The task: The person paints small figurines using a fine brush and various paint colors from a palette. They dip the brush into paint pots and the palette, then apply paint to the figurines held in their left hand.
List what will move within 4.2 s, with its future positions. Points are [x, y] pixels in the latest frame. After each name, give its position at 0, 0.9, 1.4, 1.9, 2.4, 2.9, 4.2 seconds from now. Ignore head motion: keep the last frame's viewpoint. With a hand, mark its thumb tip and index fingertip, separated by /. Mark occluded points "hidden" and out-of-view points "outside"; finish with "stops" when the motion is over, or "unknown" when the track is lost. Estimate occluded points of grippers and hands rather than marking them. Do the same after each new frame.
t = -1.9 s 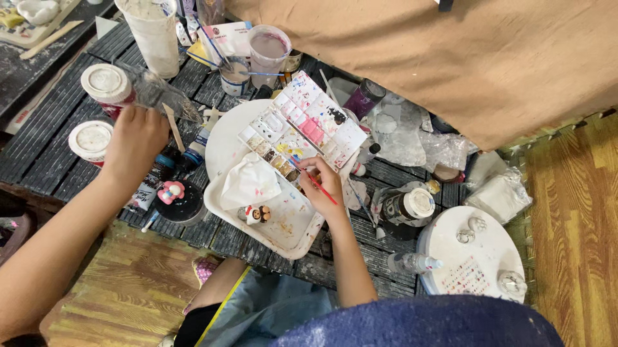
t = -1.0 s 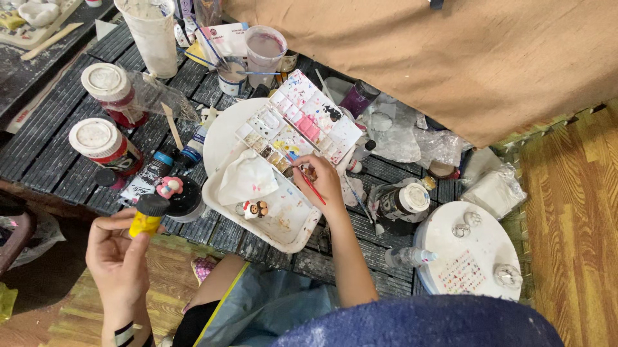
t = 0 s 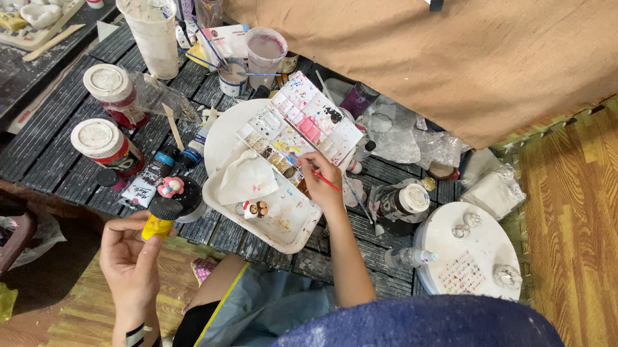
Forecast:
red fine paintbrush: [321, 176] [321, 175] [320, 176] [354, 261] [372, 264] [373, 266] [242, 156]
small yellow paint bottle with black cap: [160, 220] [160, 220] [165, 218] [319, 256] [328, 262] [305, 244] [312, 241]
left hand: [157, 234]/[143, 224] [157, 235]/[141, 224] [164, 235]/[148, 210] [311, 262]/[317, 246] [326, 276]/[329, 249] [310, 254]/[302, 229] [240, 159]/[237, 156]
right hand: [304, 160]/[301, 160] [305, 160]/[301, 158] [303, 162]/[300, 160] [338, 247]/[339, 248] [366, 252]/[363, 241] [374, 263]/[373, 254] [397, 240]/[426, 234]

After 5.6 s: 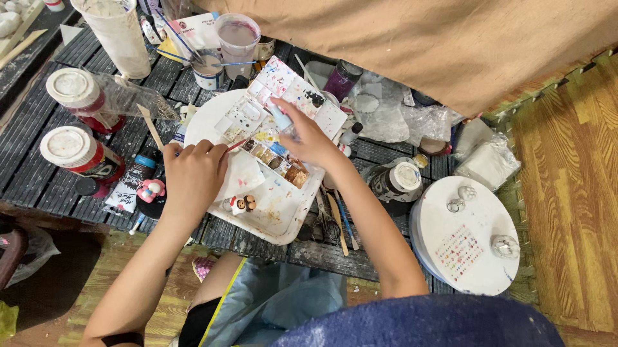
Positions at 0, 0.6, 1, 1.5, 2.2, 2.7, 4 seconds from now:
red fine paintbrush: [230, 147] [229, 147] [231, 148] [231, 151] [265, 239] [311, 186] [301, 171]
small clear spray bottle: [283, 123] [276, 133] [275, 139] [341, 149] [388, 233] stops
left hand: [226, 154]/[221, 153] [225, 153]/[220, 154] [226, 153]/[221, 155] [227, 157]/[223, 156] [259, 203]/[269, 204] [298, 230]/[295, 209] [295, 270]/[294, 243]
right hand: [275, 142]/[270, 98] [269, 154]/[260, 113] [275, 154]/[258, 123] [326, 159]/[349, 123] [319, 251]/[332, 245] [306, 180]/[305, 176] [295, 165]/[296, 165]

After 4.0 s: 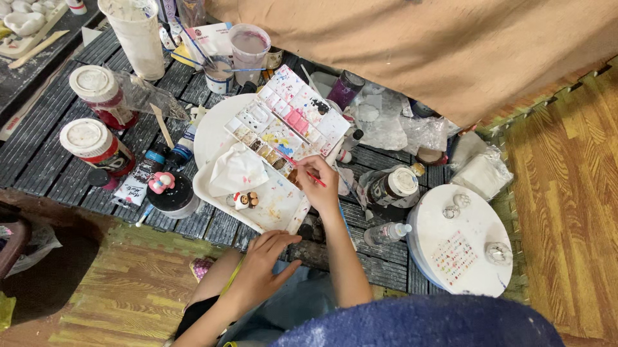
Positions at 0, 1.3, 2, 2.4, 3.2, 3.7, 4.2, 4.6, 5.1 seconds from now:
red fine paintbrush: [305, 172] [296, 168] [326, 199] [326, 193] [337, 215] [336, 216] [345, 221] [332, 216] [331, 212]
small yellow paint bottle with black cap: [305, 230] [306, 231] [286, 222] [298, 211] [322, 229] [320, 222] [315, 220] stops
pink figurine: [161, 181] [161, 181] [161, 181] [161, 181] [161, 181] [168, 183] [239, 227] [293, 211] [289, 213]
left hand: [297, 265]/[297, 238] [308, 246]/[297, 215] [290, 236]/[282, 214] [294, 225]/[291, 200] [173, 211]/[145, 195] [175, 189]/[160, 177] [243, 238]/[233, 220] [294, 220]/[288, 205] [268, 231]/[257, 208]
right hand: [300, 166]/[301, 165] [296, 171]/[295, 159] [320, 213]/[314, 207] [292, 218]/[316, 210] [315, 231]/[328, 228] [311, 228]/[327, 225] [315, 238]/[329, 240] [304, 229]/[317, 231] [304, 228]/[317, 229]

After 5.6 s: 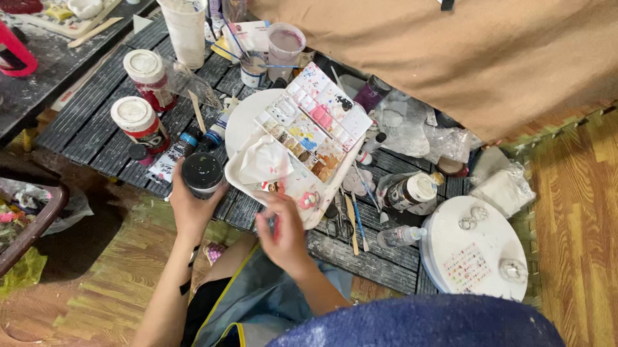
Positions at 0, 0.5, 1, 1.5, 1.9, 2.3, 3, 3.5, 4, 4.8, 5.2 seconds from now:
red fine paintbrush: [277, 222] [257, 191] [312, 209] [375, 229] [376, 241] [376, 217] [306, 104] [268, 53] [270, 55] [277, 53] [278, 52]
white paint jar: [203, 177] [227, 228] [255, 270] [254, 216] [232, 205] [203, 194] [210, 183] stops
black jar lid: [202, 171] [238, 223] [298, 250] [335, 241] [331, 237] stops
left hand: [227, 184]/[181, 158] [244, 238]/[231, 204] [240, 261]/[285, 255] [271, 231]/[247, 189] [254, 217]/[221, 182] [226, 205]/[189, 180] [233, 193]/[201, 169] stops
right hand: [257, 214]/[267, 213] [218, 230]/[245, 218] [290, 257]/[309, 240] [338, 236]/[346, 244] [340, 236]/[354, 238] [391, 231]/[378, 217] [312, 106]/[315, 105] [262, 52]/[268, 53] [262, 52]/[272, 56] [275, 42]/[280, 48] [277, 46]/[281, 52]

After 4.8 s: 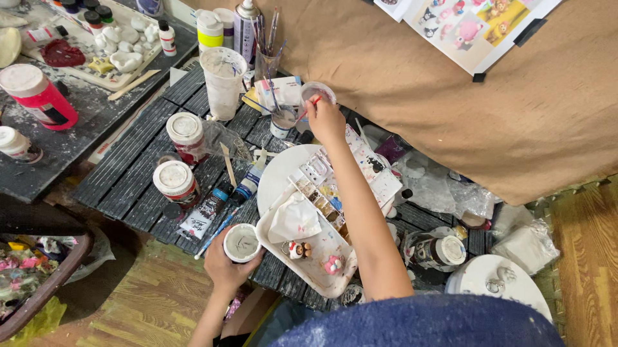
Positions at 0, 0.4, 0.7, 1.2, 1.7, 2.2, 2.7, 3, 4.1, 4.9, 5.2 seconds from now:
red fine paintbrush: [308, 111] [309, 110] [318, 117] [319, 287] [309, 285] [327, 265] [377, 234] [371, 212] [372, 208] [381, 221] [395, 284]
white paint jar: [241, 244] [241, 244] [239, 244] [244, 253] [271, 262] [270, 257] [238, 248] [242, 248] [242, 248] [239, 254] [245, 286]
left hand: [263, 248]/[234, 228] [263, 249]/[232, 228] [254, 252]/[226, 232] [262, 254]/[225, 241] [284, 259]/[260, 247] [282, 256]/[257, 241] [264, 251]/[227, 233] [265, 252]/[230, 234] [265, 252]/[229, 233] [261, 258]/[225, 239] [271, 295]/[239, 265]
right hand: [307, 101]/[311, 106] [309, 106]/[312, 110] [316, 122]/[319, 120] [311, 285]/[324, 284] [296, 279]/[305, 278] [324, 265]/[330, 264] [380, 237]/[381, 237] [380, 215]/[376, 212] [376, 210]/[374, 206] [384, 228]/[382, 221] [374, 294]/[382, 292]

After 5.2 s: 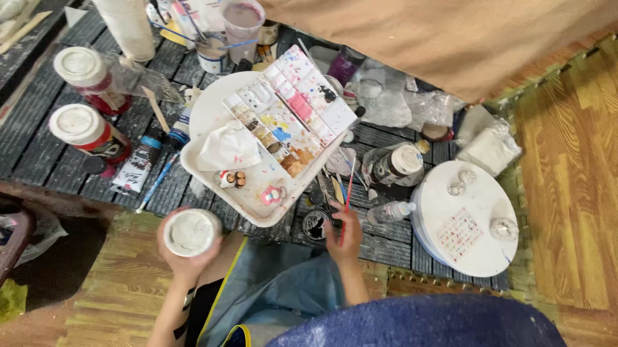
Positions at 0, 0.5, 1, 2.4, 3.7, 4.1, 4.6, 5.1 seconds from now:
red fine paintbrush: [347, 204] [334, 210] [330, 220] [328, 205] [348, 209] [334, 216] [348, 192] [374, 208]
small yellow paint bottle with black cap: hidden hidden hidden hidden [314, 201] [314, 201] [322, 211] [332, 217]
white paint jar: [190, 233] [237, 242] [276, 248] [303, 253] [295, 244] [268, 259] [178, 235] [184, 233]
black jar lid: [316, 226] [321, 231] [316, 250] [324, 243] [312, 245] [284, 258] [162, 218] [167, 218]
left hand: [221, 237]/[178, 213] [257, 250]/[228, 220] [276, 267]/[277, 231] [311, 267]/[309, 229] [297, 266]/[302, 221] [271, 279]/[270, 232] [175, 248]/[167, 207] [192, 236]/[169, 211]
right hand: [328, 217]/[335, 214] [301, 238]/[323, 222] [300, 267]/[321, 243] [316, 234]/[328, 231] [304, 265]/[335, 236] [306, 246]/[327, 234] [311, 212]/[334, 210] [331, 222]/[355, 224]

